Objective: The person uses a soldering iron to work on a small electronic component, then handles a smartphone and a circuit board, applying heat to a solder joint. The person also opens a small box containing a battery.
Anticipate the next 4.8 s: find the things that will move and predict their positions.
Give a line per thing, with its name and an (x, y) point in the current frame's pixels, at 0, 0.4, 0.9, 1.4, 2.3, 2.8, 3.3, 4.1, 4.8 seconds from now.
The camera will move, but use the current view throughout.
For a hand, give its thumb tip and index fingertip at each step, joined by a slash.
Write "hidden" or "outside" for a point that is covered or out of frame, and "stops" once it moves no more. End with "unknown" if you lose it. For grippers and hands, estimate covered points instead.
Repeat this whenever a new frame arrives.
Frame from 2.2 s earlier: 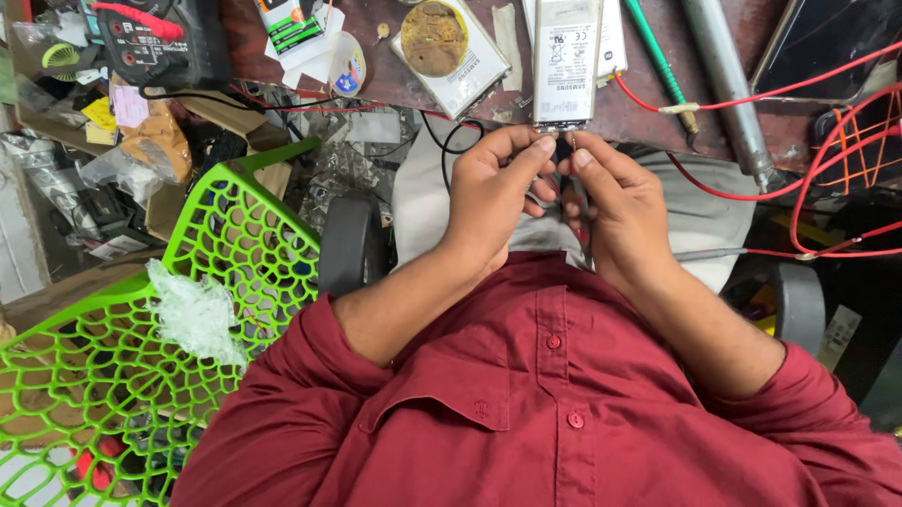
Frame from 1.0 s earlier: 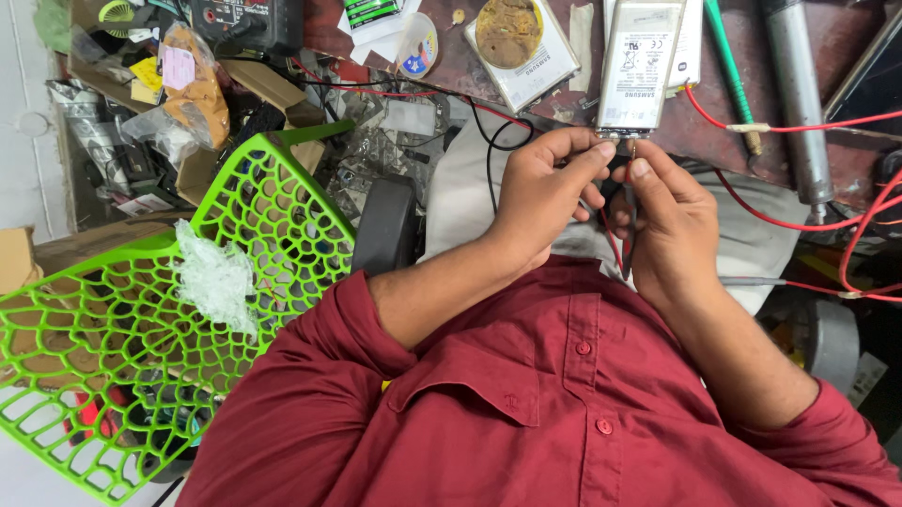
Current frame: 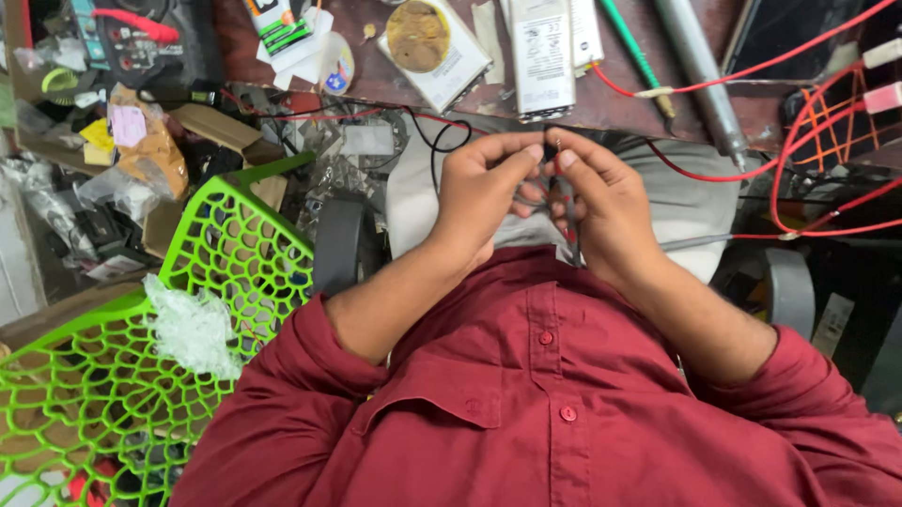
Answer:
white Samsung smartphone: hidden hidden hidden outside outside outside outside (849, 117) (720, 45)
black earbuds box with circuit board: hidden outside outside outside outside outside outside outside (800, 118)
grey probe with red tip: (568, 211) (539, 204) (535, 259) (493, 224) (509, 245) (509, 245) hidden hidden hidden
black multimeter probe: (547, 152) (487, 223) hidden hidden hidden hidden hidden hidden hidden
red cable with taped joint: (712, 82) (712, 82) (712, 82) (712, 82) outside outside (799, 83) stops
red USB charging cable: (778, 190) (778, 190) (778, 190) (778, 190) (778, 190) (778, 190) (778, 190) (842, 176) (901, 164)
yellow rubber band: hidden outside outside outside outside outside outside outside (804, 89)
yellow rubber band: hidden hidden hidden hidden hidden hidden hidden (757, 62) (609, 7)
left hand: (536, 152)/(543, 143) (550, 243)/(542, 198) (510, 272)/(529, 240) (497, 264)/(480, 224) (700, 7)/(663, 10) (693, 52)/(716, 5) (724, 147)/(729, 118) (689, 141)/(711, 112) (592, 114)/(636, 123)
right hand: (566, 159)/(553, 138) (563, 217)/(560, 198) (574, 263)/(594, 246) (610, 224)/(623, 201) outside (846, 118)/outside (899, 207)/outside (767, 254)/outside (713, 199)/(712, 184)

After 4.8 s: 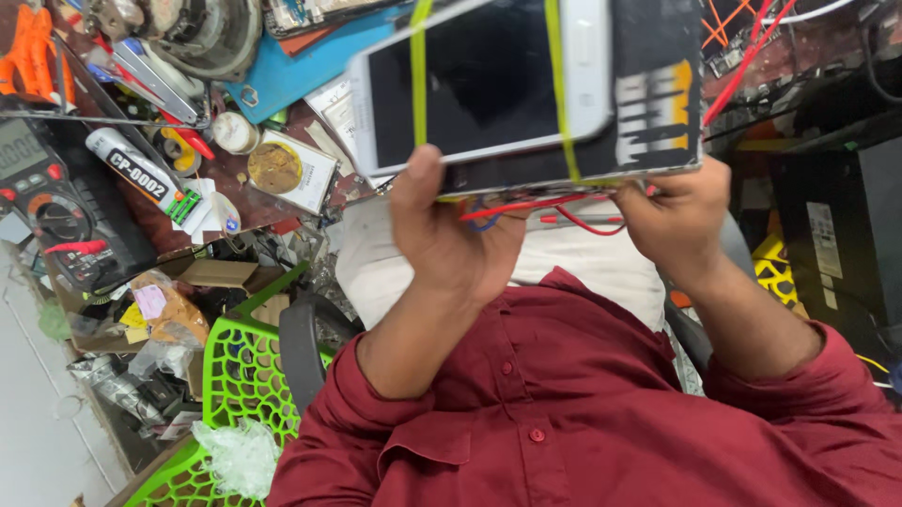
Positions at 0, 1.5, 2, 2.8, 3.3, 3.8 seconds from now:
white Samsung smartphone: (479, 82) (430, 161) (428, 148) (450, 232) (464, 249) (446, 304)
black earbuds box with circuit board: (571, 106) (489, 155) (493, 142) (463, 183) (457, 197) (452, 262)
red USB charging cable: (733, 85) (663, 154) (636, 160) (683, 140) stops
yellow rubber band: (558, 85) (488, 129) (485, 117) (503, 176) (496, 179) (463, 256)
yellow rubber band: (419, 77) (393, 167) (395, 160) (445, 221) (462, 240) (461, 329)
left hand: (430, 165)/(467, 157) (417, 212)/(447, 190) (414, 200)/(437, 188) (475, 281)/(464, 244) (498, 314)/(445, 228) (473, 312)/(445, 223)
right hand: (610, 175)/(599, 164) (522, 244)/(523, 227) (524, 244)/(524, 228) (551, 224)/(559, 216) (552, 235)/(559, 222) (537, 286)/(536, 271)

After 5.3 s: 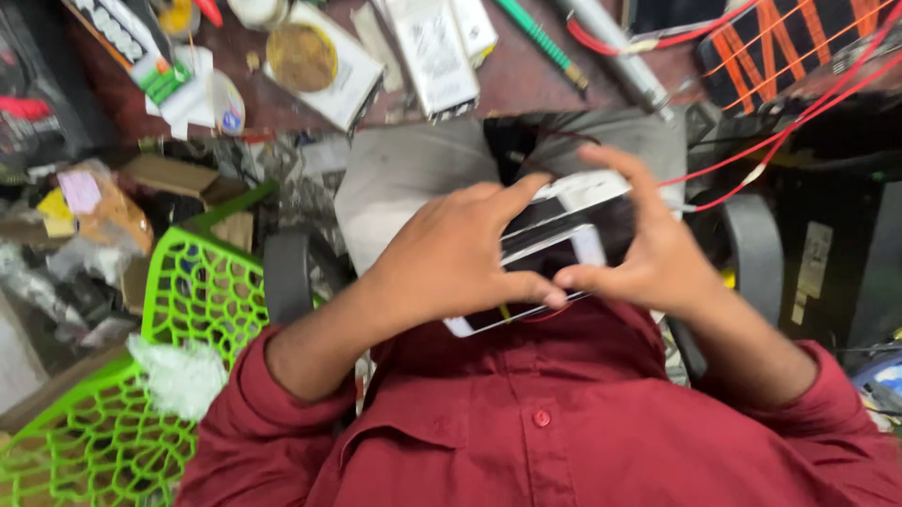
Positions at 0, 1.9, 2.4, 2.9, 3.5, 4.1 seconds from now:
white Samsung smartphone: (536, 275) (597, 210) (620, 186) (478, 212) (556, 286) (518, 268)
black earbuds box with circuit board: (564, 225) (631, 191) (660, 170) (520, 220) (575, 300) (579, 287)
right hand: (558, 284)/(584, 155) (647, 215)/(701, 132) (668, 195)/(731, 122) (607, 253)/(583, 205) (605, 222)/(622, 222) (627, 250)/(607, 227)

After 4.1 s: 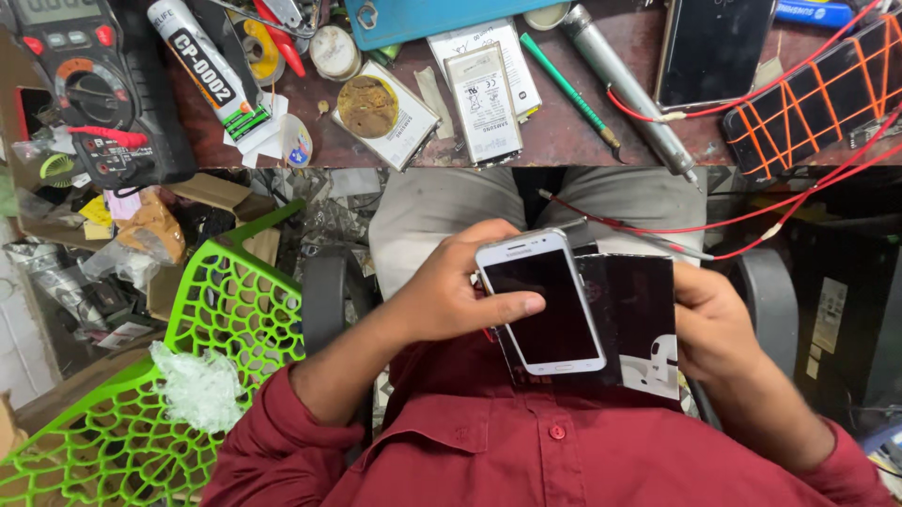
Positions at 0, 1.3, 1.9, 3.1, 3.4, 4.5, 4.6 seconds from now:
white Samsung smartphone: (543, 304) (361, 236) (384, 238) (504, 249) (610, 186) (632, 87) (640, 77)
black earbuds box with circuit board: (599, 327) (421, 199) (450, 205) (551, 239) (630, 223) (622, 136) (628, 126)
red cable with taped joint: (733, 104) (798, 94) (861, 88) (766, 138) stops
silver cylindrical rotary tool: (630, 94) (633, 29) (691, 4) (737, 83) stops
black smartphone with clock display: (713, 49) (726, 21) outside (826, 1) stops
black phone wrapped in orange bands: (817, 99) (817, 99) (890, 74) (858, 90) stops
left hand: (534, 308)/(534, 260) (334, 237)/(344, 166) (356, 237)/(368, 176) (491, 250)/(487, 192) (612, 182)/(592, 146) (601, 205)/(628, 149) (606, 195)/(636, 142)
right hand: (646, 293)/(627, 270) (625, 85)/(623, 54) (664, 79)/(691, 31) (619, 217)/(617, 137) (689, 221)/(669, 167) (623, 232)/(683, 163) (634, 219)/(696, 155)

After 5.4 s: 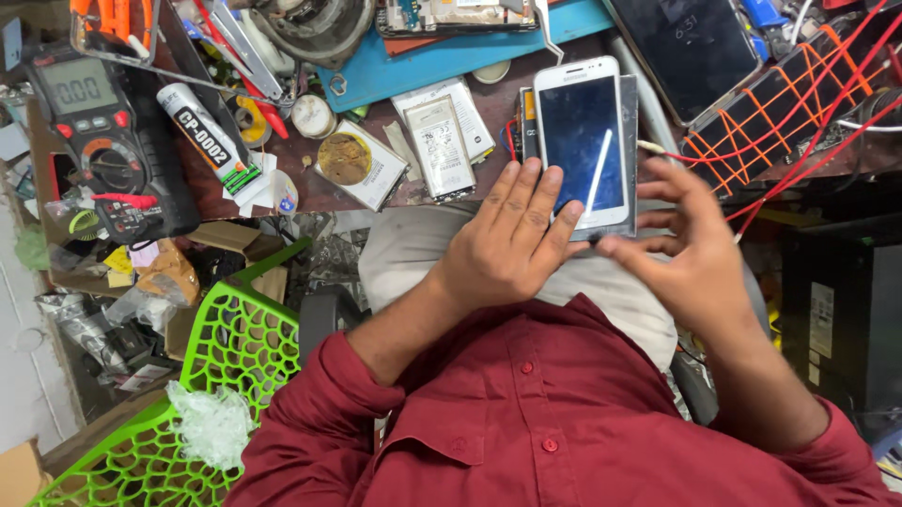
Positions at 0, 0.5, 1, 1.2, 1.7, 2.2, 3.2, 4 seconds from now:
white Samsung smartphone: (582, 144) (565, 165) (560, 167) (562, 171) (558, 148) (521, 66) (444, 48) (486, 57)
black earbuds box with circuit board: (581, 162) (565, 161) (565, 161) (557, 155) (619, 146) (604, 138) (537, 119) (571, 132)
left hand: (583, 244)/(572, 197) (553, 251)/(540, 217) (549, 249)/(533, 218) (548, 251)/(531, 221) (527, 224)/(518, 211) (455, 125)/(448, 88) (439, 88)/(409, 35) (481, 140)/(481, 110)
right hand: (610, 246)/(658, 163) (622, 239)/(614, 194) (605, 237)/(622, 172) (622, 230)/(626, 173) (659, 201)/(650, 205) (642, 236)/(667, 203) (494, 214)/(458, 196) (509, 207)/(520, 165)

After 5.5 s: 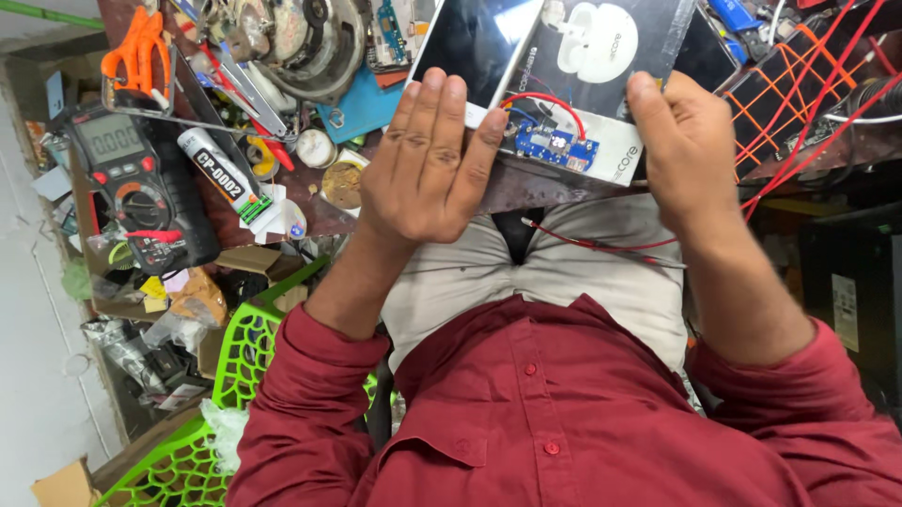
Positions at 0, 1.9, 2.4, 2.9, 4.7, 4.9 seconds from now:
white Samsung smartphone: (476, 42) (468, 28) (483, 18) (478, 26) (478, 17) outside
black earbuds box with circuit board: (592, 85) (559, 65) (579, 62) (591, 76) (585, 77) (569, 75)
left hand: (477, 131)/(496, 104) (550, 183)/(537, 126) (528, 157)/(529, 117) (514, 116)/(530, 86) (530, 139)/(518, 125) (526, 133)/(519, 118)

